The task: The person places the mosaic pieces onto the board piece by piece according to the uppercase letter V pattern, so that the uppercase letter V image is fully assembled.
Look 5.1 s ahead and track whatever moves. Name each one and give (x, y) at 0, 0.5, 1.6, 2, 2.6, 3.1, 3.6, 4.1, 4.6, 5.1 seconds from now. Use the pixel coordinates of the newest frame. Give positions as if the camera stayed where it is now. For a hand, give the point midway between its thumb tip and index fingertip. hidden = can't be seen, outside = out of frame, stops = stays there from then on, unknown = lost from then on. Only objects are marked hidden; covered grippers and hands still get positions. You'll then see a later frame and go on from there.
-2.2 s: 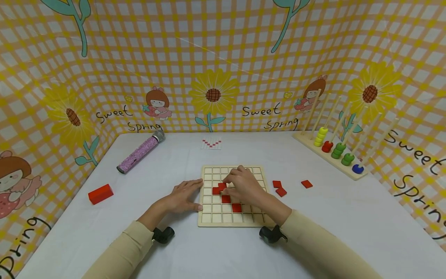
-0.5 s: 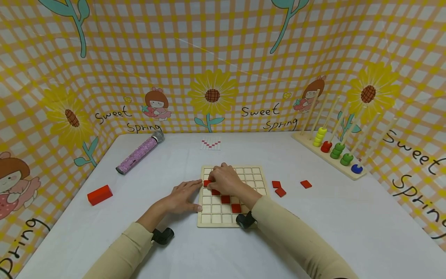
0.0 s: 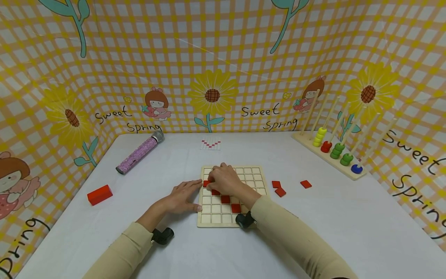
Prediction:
red square mosaic tile: (280, 192) (280, 192) (280, 192) (280, 192) (280, 192) (281, 192) (281, 192) (279, 192) (271, 192) (258, 194)
right hand: (220, 184) (223, 182) (266, 180) (282, 183) (290, 189) (294, 191) (294, 192) (293, 192) (285, 192) (272, 194)

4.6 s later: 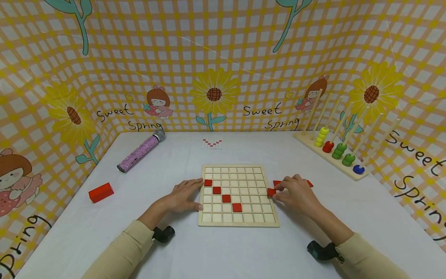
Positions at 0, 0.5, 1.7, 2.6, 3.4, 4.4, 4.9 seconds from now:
red square mosaic tile: (272, 192) (259, 194) (246, 198) stops
right hand: (286, 192) (273, 194) (260, 198) (259, 198) (275, 185) (289, 183) (291, 183)

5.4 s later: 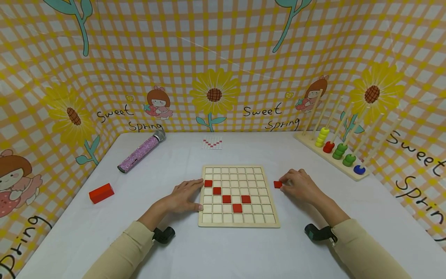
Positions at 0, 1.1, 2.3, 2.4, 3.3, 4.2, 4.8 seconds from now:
red square mosaic tile: (278, 184) (273, 183) (256, 189) stops
right hand: (292, 184) (287, 183) (269, 189) (269, 189) (267, 190) (281, 184) (300, 184)

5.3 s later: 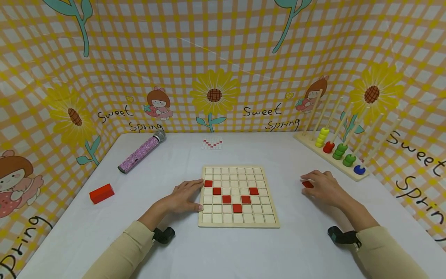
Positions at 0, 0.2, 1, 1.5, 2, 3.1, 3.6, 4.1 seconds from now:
red square mosaic tile: (307, 184) (307, 184) (307, 185) (308, 185) (300, 185) (269, 184) (262, 183) (261, 183)
right hand: (312, 184) (314, 184) (319, 185) (319, 186) (312, 185) (281, 184) (274, 182) (273, 182)

